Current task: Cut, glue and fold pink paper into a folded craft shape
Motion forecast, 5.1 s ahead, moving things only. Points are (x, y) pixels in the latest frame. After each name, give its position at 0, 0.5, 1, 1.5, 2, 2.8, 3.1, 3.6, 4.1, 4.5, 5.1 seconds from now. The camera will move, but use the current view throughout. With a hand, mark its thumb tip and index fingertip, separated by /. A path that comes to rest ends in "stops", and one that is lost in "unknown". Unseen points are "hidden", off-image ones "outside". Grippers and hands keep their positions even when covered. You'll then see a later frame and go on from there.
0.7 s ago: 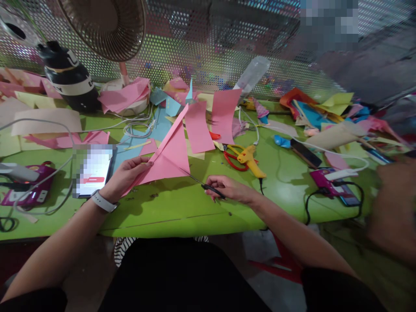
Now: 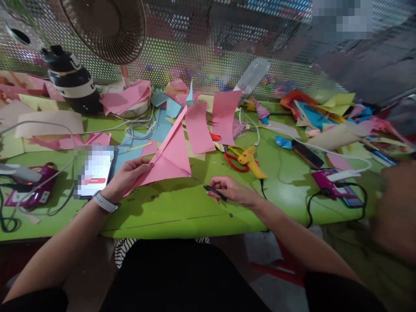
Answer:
folded pink paper triangle: (169, 159) (169, 159) (171, 161) (171, 161) (174, 165) (175, 166) (177, 167) (176, 170) stops
black-handled scissors: (206, 186) (206, 187) (205, 187) (202, 185) (198, 185) stops
left hand: (155, 165)/(155, 164) (155, 166)/(155, 164) (155, 166)/(155, 165) (155, 166)/(156, 165) (158, 169)/(158, 168) (159, 170)/(159, 169) stops
right hand: (205, 196)/(211, 193) (206, 197)/(213, 194) (204, 195)/(209, 193) (202, 196)/(207, 192) (198, 196)/(204, 192) (195, 194)/(202, 191) (195, 194)/(201, 191) (192, 193)/(200, 191) stops

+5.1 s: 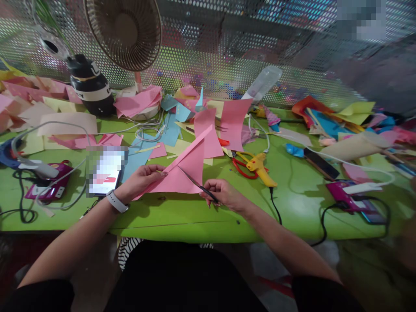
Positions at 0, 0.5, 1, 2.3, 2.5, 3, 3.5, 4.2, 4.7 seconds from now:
folded pink paper triangle: (185, 173) (185, 173) (184, 173) (174, 154) (174, 154) (176, 155) stops
yellow glue gun: (259, 168) (259, 168) (259, 168) (263, 158) (264, 159) (283, 173) (286, 177) (289, 184) (289, 184)
long pink paper strips: (234, 123) (234, 123) (234, 123) (234, 123) (234, 123) (234, 123) (234, 123) (224, 121) (238, 97)
red and yellow scissors: (242, 165) (242, 165) (242, 165) (242, 165) (242, 165) (242, 165) (242, 157) (224, 143) (224, 143)
left hand: (168, 173)/(169, 173) (168, 174)/(168, 173) (167, 173)/(168, 173) (163, 163)/(160, 160) (162, 163)/(159, 159) (164, 164)/(161, 160) (165, 164)/(161, 161) stops
right hand: (198, 197)/(204, 195) (199, 197)/(204, 195) (198, 196)/(205, 195) (251, 169)/(253, 163) (266, 172)/(265, 167) (289, 187)/(289, 182) (246, 162)/(247, 161) (232, 127)/(236, 115) (248, 94)/(242, 100)

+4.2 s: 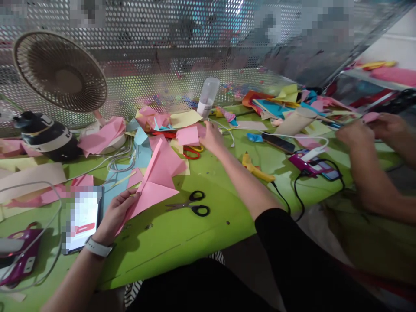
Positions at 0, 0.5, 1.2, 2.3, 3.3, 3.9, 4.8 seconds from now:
folded pink paper triangle: (152, 182) (153, 183) (155, 191) (167, 195) (166, 213) stops
long pink paper strips: (189, 135) (192, 114) (194, 140) stops
left hand: (142, 195)/(141, 192) (141, 196)/(142, 193) (144, 199)/(144, 195) (149, 205)/(149, 202) (161, 212)/(156, 213) (156, 212)/(155, 215) (156, 214)/(154, 214)
right hand: (198, 138)/(198, 127) (199, 110)/(196, 116) (188, 150)/(190, 147) (186, 183)/(174, 175) (171, 205)/(171, 202) (170, 207)/(172, 208) (169, 207)/(175, 207)

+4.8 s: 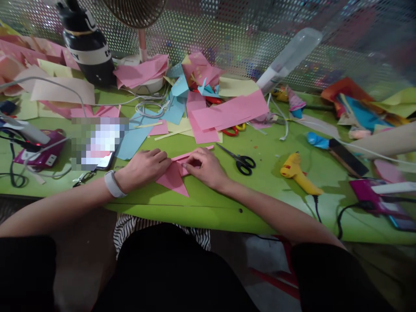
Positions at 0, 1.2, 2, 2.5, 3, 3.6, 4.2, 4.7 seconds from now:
folded pink paper triangle: (177, 170) (181, 167) (181, 164) (181, 163) (182, 162) stops
left hand: (167, 164)/(164, 165) (169, 182)/(175, 177) (166, 172)/(174, 169) (168, 173)/(176, 167) (168, 172)/(176, 166) (166, 171)/(180, 165) stops
right hand: (182, 164)/(187, 167) (192, 181)/(182, 177) (189, 163)/(188, 164) (189, 165)/(184, 160) (189, 163)/(184, 157) (189, 161)/(185, 156) (188, 157)/(186, 157) (183, 188)/(181, 166)

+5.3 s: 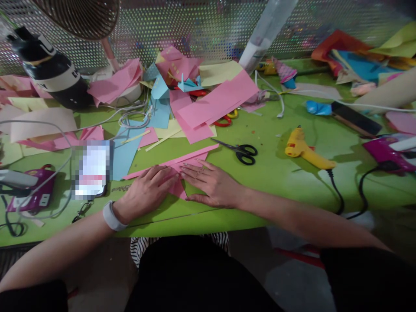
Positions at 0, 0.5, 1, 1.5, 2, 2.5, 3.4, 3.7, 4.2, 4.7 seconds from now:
left hand: (166, 186)/(177, 176) (165, 186)/(178, 176) (165, 186)/(178, 176) (166, 187)/(177, 178) (170, 189)/(179, 181) (171, 190)/(181, 180) (169, 191)/(177, 185) (169, 191)/(179, 183) (189, 176)/(175, 192) (190, 179)/(175, 194)
right hand: (187, 199)/(178, 177) (186, 196)/(177, 174) (187, 196)/(177, 174) (186, 197)/(176, 174) (188, 202)/(176, 172) (198, 199)/(185, 170) (191, 176)/(205, 180) (206, 169)/(215, 173) (189, 176)/(204, 177) (189, 176)/(202, 178)

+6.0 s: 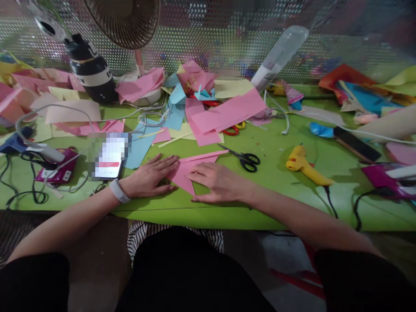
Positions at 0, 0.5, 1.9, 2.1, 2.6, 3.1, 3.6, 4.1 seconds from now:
left hand: (175, 188)/(182, 163) (175, 181)/(181, 165) (177, 182)/(182, 160) (177, 182)/(182, 162) (173, 176)/(178, 170) (178, 171)/(178, 167) (179, 169)/(182, 168) (177, 174)/(184, 169)
right hand: (192, 199)/(186, 178) (188, 180)/(184, 177) (185, 172)/(181, 171) (184, 176)/(182, 174) (184, 175)/(184, 171) (185, 174)/(184, 170) (195, 163)/(189, 163) (190, 182)/(185, 170)

